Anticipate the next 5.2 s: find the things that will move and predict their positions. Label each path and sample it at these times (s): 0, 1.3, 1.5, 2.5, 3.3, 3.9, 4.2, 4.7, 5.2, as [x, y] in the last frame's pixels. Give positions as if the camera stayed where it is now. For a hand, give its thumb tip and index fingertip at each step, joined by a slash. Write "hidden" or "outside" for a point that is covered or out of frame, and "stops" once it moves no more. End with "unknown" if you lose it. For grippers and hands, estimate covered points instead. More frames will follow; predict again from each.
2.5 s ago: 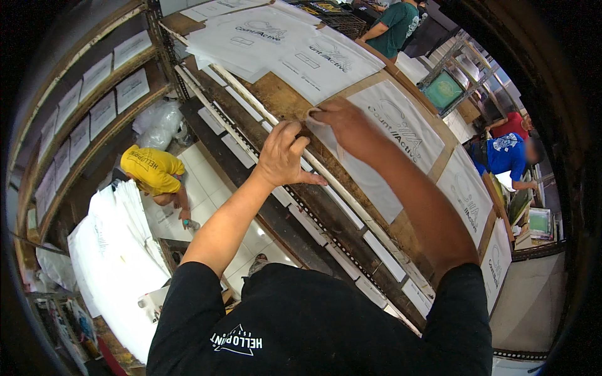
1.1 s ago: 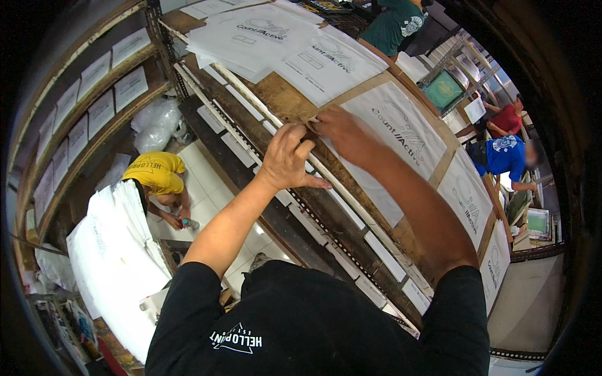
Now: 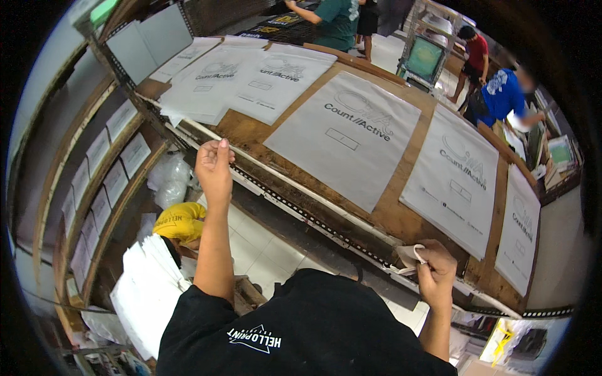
small stained cloth rag: [410, 256] [423, 250] [421, 251] [413, 247] [408, 251] stops
white printed Count//Active bag: [344, 133] [301, 103] [233, 83] [215, 85] stops
white printed Count//Active bag: [458, 183] [458, 183] [458, 183] [458, 183] [458, 183] [464, 183] [463, 184] [464, 180] [464, 172]
left hand: [222, 140]/[224, 144] [273, 58]/[269, 58] [207, 57]/[206, 54] [389, 189]/[395, 178] [406, 193]/[410, 186] [407, 198]/[413, 183] [403, 197]/[410, 186] [419, 179]/[413, 178] [418, 154]/[409, 153]
right hand: [420, 264]/[414, 251] [426, 255]/[425, 245] [426, 253]/[425, 244] [421, 257]/[418, 247] [410, 258]/[408, 249] [411, 262]/[409, 251] [413, 262]/[409, 252] [414, 261]/[410, 249] [415, 258]/[411, 246]

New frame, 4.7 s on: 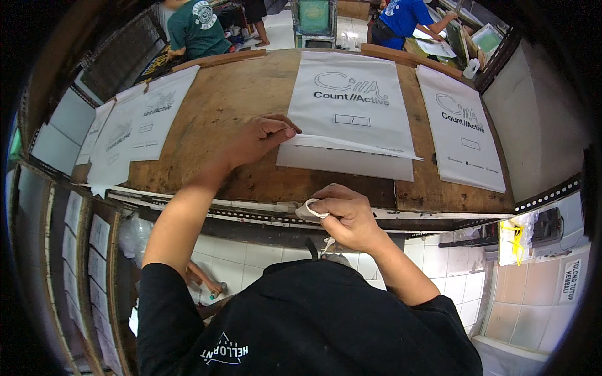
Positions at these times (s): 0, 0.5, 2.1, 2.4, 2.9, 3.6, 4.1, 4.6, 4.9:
small stained cloth rag: [311, 210] [313, 209] [328, 209] [309, 212] [262, 233] [270, 264] [276, 266] [249, 253] [239, 252]
white printed Count//Active bag: [351, 108] [347, 101] [218, 127] stops
translucent plastic jug: hidden hidden hidden hidden [207, 358] [207, 358] [213, 361] [212, 323] [224, 301]
left hand: [294, 135]/[293, 136] [281, 113]/[278, 115] [186, 157]/[173, 137] [187, 237]/[186, 227] [246, 265]/[243, 262] [227, 355]/outside [215, 362]/[212, 370] [217, 334]/[197, 342] [238, 310]/[199, 309]
right hand: [323, 217]/[311, 207] [324, 214]/[313, 204] [334, 210]/[333, 208] [317, 213]/[315, 210] [269, 228]/[263, 229] [278, 256]/[266, 258] [286, 260]/[272, 261] [251, 249]/[240, 249] [244, 249]/[231, 248]

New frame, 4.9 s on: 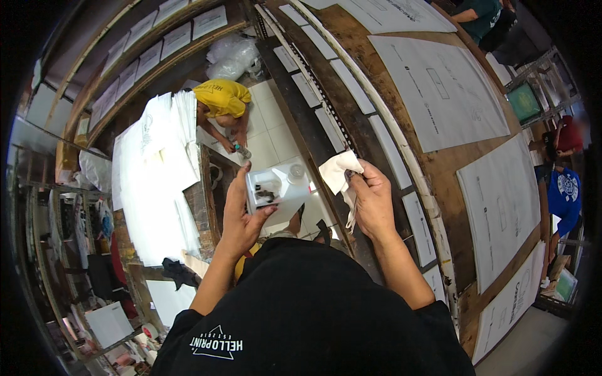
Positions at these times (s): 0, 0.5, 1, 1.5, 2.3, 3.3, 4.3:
small stained cloth rag: [340, 172] [325, 177] [329, 180] [321, 194] [330, 191] [325, 184] [315, 173]
translucent plastic jug: [277, 187] [283, 185] [292, 185] [288, 202] [292, 195] [292, 192] [272, 168]
left hand: [274, 207]/[244, 164] [281, 210]/[265, 158] [290, 210]/[275, 157] [288, 222]/[275, 173] [288, 216]/[280, 163] [290, 215]/[281, 160] [278, 189]/[273, 135]
right hand: [346, 176]/[338, 161] [334, 184]/[325, 171] [335, 188]/[330, 176] [329, 203]/[323, 190] [331, 201]/[326, 187] [331, 197]/[328, 181] [318, 174]/[314, 162]

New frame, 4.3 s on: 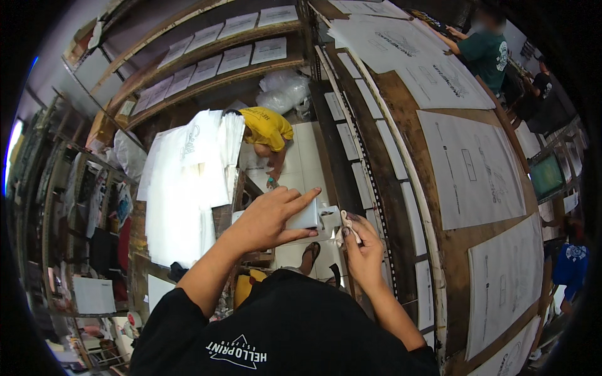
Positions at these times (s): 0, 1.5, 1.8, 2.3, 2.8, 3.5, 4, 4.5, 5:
small stained cloth rag: [345, 228] [319, 226] [316, 236] [345, 258] [397, 280] [488, 217] [434, 133] [433, 142] [444, 185]
translucent plastic jug: [310, 216] [281, 221] [263, 224] [211, 216] [202, 202] stops
left hand: [311, 236]/[319, 188] [286, 238]/[284, 201] [265, 238]/[246, 219] [210, 218]/[195, 219] [267, 216]/[237, 184] [419, 202]/[434, 153] [414, 186]/[421, 140] [416, 186]/[420, 136] [413, 183]/[418, 135]
right hand: [348, 231]/[347, 219] [323, 227]/[320, 218] [320, 234]/[315, 229] [349, 256]/[343, 252] [407, 281]/[394, 267] [491, 227]/[490, 202] [444, 142]/[436, 132] [446, 157]/[436, 143] [452, 206]/[443, 187]

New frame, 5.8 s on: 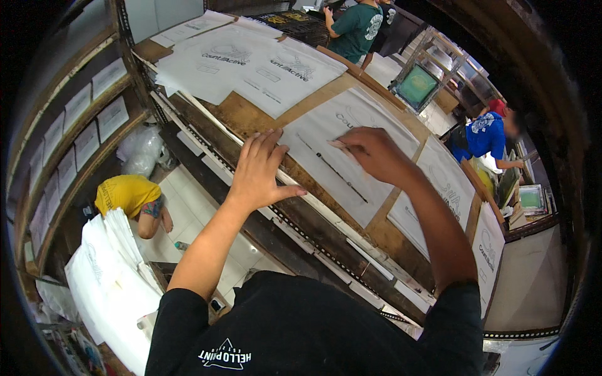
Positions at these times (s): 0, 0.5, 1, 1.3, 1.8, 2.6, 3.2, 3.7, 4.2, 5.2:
small stained cloth rag: [339, 145] [297, 137] [346, 184] [364, 205] [323, 137] [306, 135] [300, 135] [303, 124] [301, 127] [361, 198]
right hand: [350, 148]/[341, 145] [312, 143]/[299, 139] [363, 199]/[344, 187] [375, 216]/[363, 207] [324, 131]/[317, 124] [305, 126]/[304, 127] [305, 144]/[304, 132] [307, 131]/[302, 124] [306, 136]/[299, 127] [369, 214]/[360, 202]

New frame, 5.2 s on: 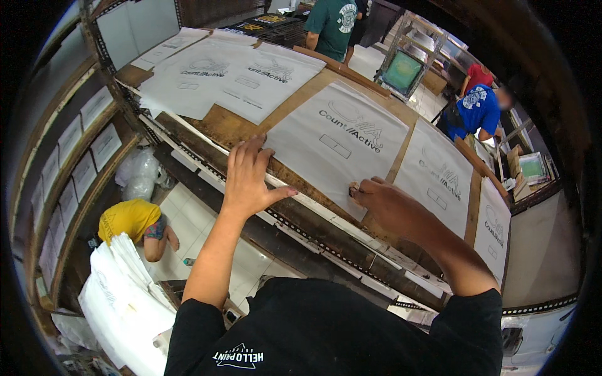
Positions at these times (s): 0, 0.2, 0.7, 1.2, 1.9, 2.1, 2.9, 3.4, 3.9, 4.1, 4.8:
small stained cloth rag: [355, 190] [363, 203] [277, 133] [345, 179] [345, 154] [299, 132] [289, 137] [348, 181] [359, 203] [366, 183] [353, 262]
left hand: [296, 192]/[270, 151] [299, 191]/[272, 151] [299, 192]/[269, 152] [299, 194]/[272, 150] [299, 194]/[272, 151] [298, 193]/[271, 153] [301, 195]/[272, 152] [295, 192]/[271, 148] [295, 191]/[269, 151] [300, 192]/[274, 151] [296, 220]/[262, 187]
right hand: [364, 205]/[354, 194] [365, 206]/[363, 202] [282, 138]/[274, 134] [358, 192]/[344, 182] [350, 153]/[338, 149] [304, 131]/[294, 128] [299, 140]/[291, 139] [363, 189]/[347, 185] [369, 212]/[358, 205] [373, 184]/[359, 182] [362, 258]/[351, 250]

